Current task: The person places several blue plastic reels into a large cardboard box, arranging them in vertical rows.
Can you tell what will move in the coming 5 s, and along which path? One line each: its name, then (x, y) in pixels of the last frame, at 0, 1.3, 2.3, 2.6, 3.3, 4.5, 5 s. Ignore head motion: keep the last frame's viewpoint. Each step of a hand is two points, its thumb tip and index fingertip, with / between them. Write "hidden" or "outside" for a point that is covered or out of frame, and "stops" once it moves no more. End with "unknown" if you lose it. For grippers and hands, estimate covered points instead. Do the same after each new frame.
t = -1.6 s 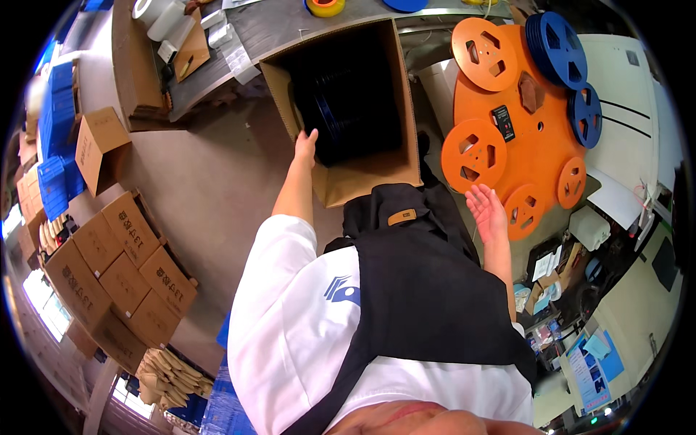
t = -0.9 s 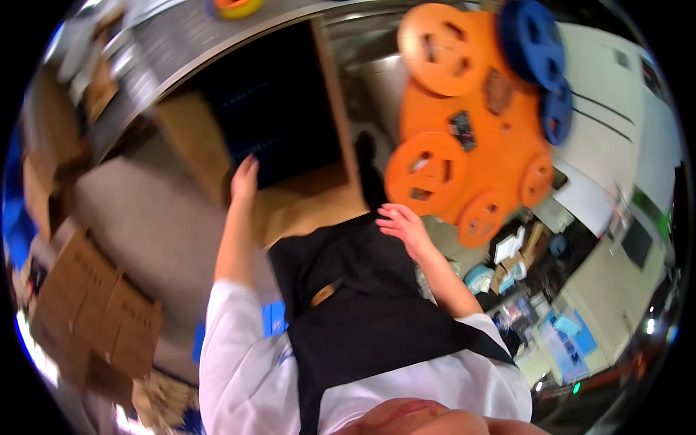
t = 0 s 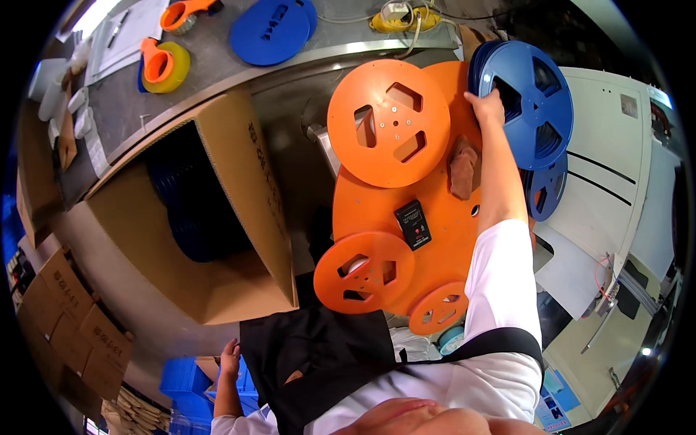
stack of blue plastic reels: (524, 103) (297, 362) (288, 376) (347, 374) (346, 349) (362, 376) (368, 343)
blue plastic reel: hidden (264, 395) (241, 411) (158, 346) (137, 329) (232, 392) (174, 337)
left hand: (237, 347)/(235, 340) outside (207, 372)/(216, 383) (162, 375)/(162, 365) (147, 371)/(147, 359) (212, 405)/(212, 393) (123, 354)/(136, 340)
right hand: (467, 97)/(492, 90) outside outside outside (443, 432)/(409, 428) (444, 428)/(380, 413) (443, 380)/(410, 375)

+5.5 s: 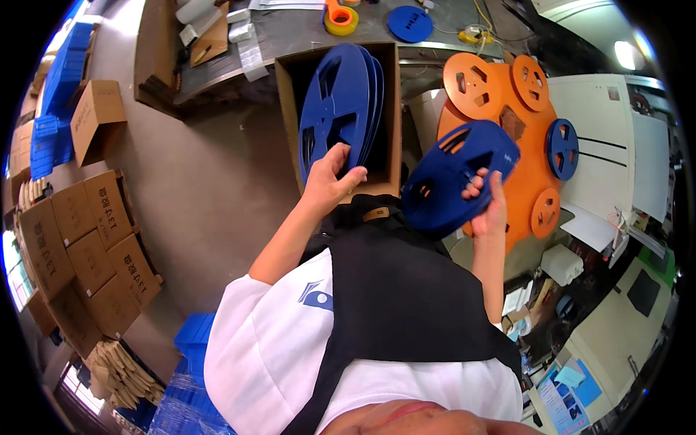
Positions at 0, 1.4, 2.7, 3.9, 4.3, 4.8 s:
stack of blue plastic reels: (459, 177) (456, 182) (457, 282) (490, 223) (455, 179) (449, 178)
blue plastic reel: (337, 114) (351, 137) (309, 130) hidden hidden hidden
blue plastic reel: hidden (436, 156) (485, 197) stops
blue plastic reel: hidden hidden hidden (491, 217) (456, 179) (448, 165)
left hand: (360, 169)/(357, 161) (393, 230)/(382, 200) (302, 140)/(306, 136) (344, 149)/(336, 124) (372, 195)/(398, 192) (362, 194)/(386, 185)
right hand: (497, 173)/(482, 172) (493, 204)/(478, 187) (485, 286)/(482, 284) (529, 274)/(516, 261) (531, 249)/(509, 240) (539, 233)/(509, 207)

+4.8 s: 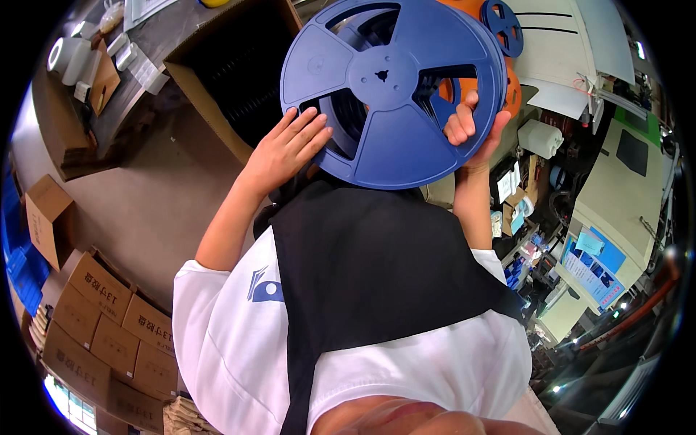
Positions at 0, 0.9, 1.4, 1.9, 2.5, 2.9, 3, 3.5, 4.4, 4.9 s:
stack of blue plastic reels: (391, 92) (422, 99) (412, 85) (396, 77) (407, 93) (398, 85) (393, 85) (398, 102) (367, 102) (370, 99)
blue plastic reel: (385, 79) (299, 68) (204, 96) (229, 75) (322, 78) (218, 105) (212, 115) (212, 107) hidden hidden
blue plastic reel: hidden hidden hidden hidden hidden hidden hidden (400, 98) (366, 100) (367, 91)
left hand: (306, 147)/(327, 127) (245, 145)/(250, 130) (228, 128)/(221, 121) (293, 144)/(254, 115) (325, 165)/(314, 135) (216, 117)/(219, 115) (207, 118)/(212, 117) (206, 101)/(209, 104) (416, 136)/(415, 83) (344, 121)/(337, 83)
right hand: (513, 120)/(470, 100) (496, 113)/(464, 93) (514, 134)/(493, 107) (517, 113)/(489, 81) (513, 109)/(476, 78) (522, 123)/(495, 90) (520, 120)/(491, 87) (504, 118)/(471, 91) (486, 112)/(442, 89) (484, 101)/(443, 83)

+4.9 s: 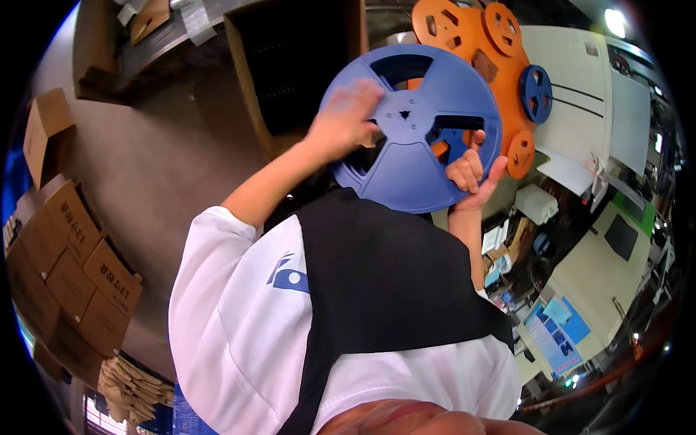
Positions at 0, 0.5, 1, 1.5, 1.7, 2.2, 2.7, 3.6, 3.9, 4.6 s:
stack of blue plastic reels: (410, 126) (392, 111) (421, 116) (424, 112) (440, 108) (498, 196) (473, 145) (403, 112) (408, 116) (433, 84)
blue plastic reel: (407, 117) (381, 102) (300, 94) (320, 94) (348, 92) (439, 106) (430, 115) stops
blue plastic reel: hidden hidden hidden hidden hidden hidden (471, 143) (395, 113) (403, 114) (302, 72)
left hand: (377, 138)/(384, 100) (315, 158)/(328, 143) (262, 167)/(268, 155) (261, 168)/(267, 158) (269, 157)/(275, 147) (375, 113)/(381, 112) (344, 103)/(339, 87) (456, 172)/(470, 117) (318, 66)/(302, 39) (327, 96)/(342, 72)
right hand: (510, 161)/(481, 134) (480, 87)/(441, 74) (470, 107)/(443, 100) (449, 107)/(438, 103) (466, 121)/(457, 115) (521, 213)/(507, 197) (523, 216)/(510, 184) (505, 162)/(471, 141) (511, 163)/(483, 137) (475, 140)/(464, 109)

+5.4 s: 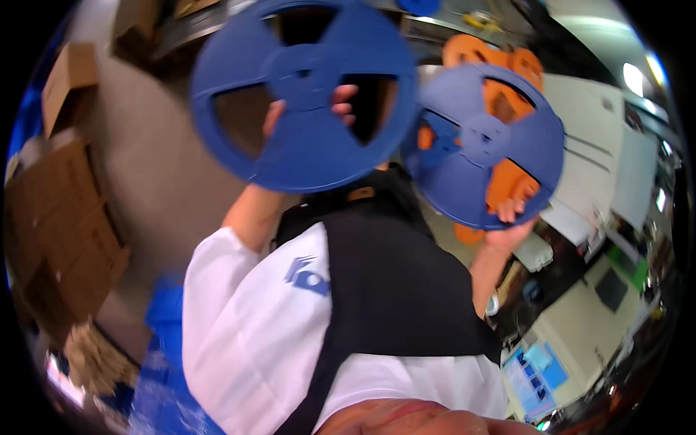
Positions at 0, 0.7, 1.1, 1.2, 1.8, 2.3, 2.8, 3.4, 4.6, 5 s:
stack of blue plastic reels: (484, 141) (485, 121) (409, 102) (407, 109) (401, 107) (383, 87) (377, 69) (361, 85) (286, 84) (288, 83)
blue plastic reel: (304, 85) (273, 82) (397, 111) (395, 112) (398, 111) (384, 94) (338, 90) (359, 92) (276, 86) (278, 83)
left hand: (281, 99)/(343, 87) (254, 104)/(298, 75) (385, 124)/(440, 115) (385, 145)/(441, 127) (371, 133)/(418, 135) (361, 96)/(407, 102) (363, 108)/(369, 97) (331, 100)/(387, 110) (293, 92)/(288, 85) (274, 112)/(277, 114)
right hand: (544, 213)/(529, 193) (536, 200)/(535, 185) (539, 173)/(529, 143) (539, 173)/(547, 146) (435, 117)/(460, 69) (480, 128)/(476, 123) (365, 167)/(373, 122) (480, 166)/(481, 141) (392, 216)/(391, 207) (392, 222)/(390, 214)

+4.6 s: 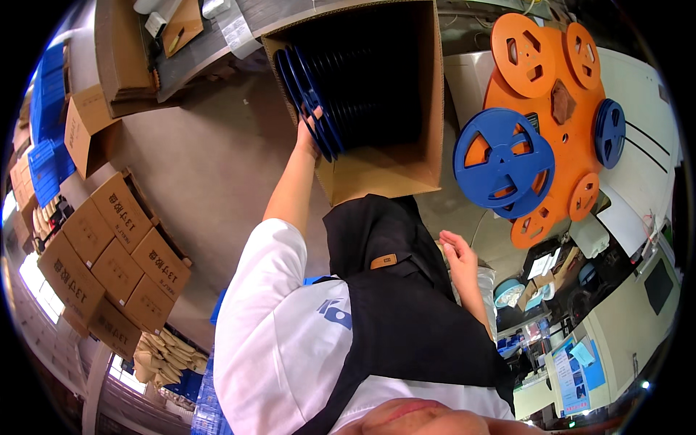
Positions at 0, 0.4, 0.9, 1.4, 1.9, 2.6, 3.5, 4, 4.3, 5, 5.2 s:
blue plastic reel: (611, 133) (611, 133) (611, 133) (611, 133) (611, 139) (588, 179) (509, 170) (436, 186) (451, 148) (343, 192) (303, 210)
left hand: (322, 110)/(315, 99) (306, 138)/(310, 134) (335, 132)/(333, 124) (359, 182)/(354, 178) (383, 200)/(376, 193) (340, 185)/(335, 176) (309, 158)/(286, 133) (436, 163)/(428, 113) (304, 140)/(276, 122) (374, 188)/(367, 155) (326, 204)/(356, 182)
right hand: (445, 245)/(444, 233) (444, 249)/(443, 238) (451, 236)/(451, 225) (537, 172)/(546, 169) (574, 147)/(580, 143) (515, 202)/(524, 191) (539, 199)/(532, 191) (510, 188)/(495, 176) (523, 161)/(503, 152) (455, 203)/(418, 176) (472, 95)/(458, 85)

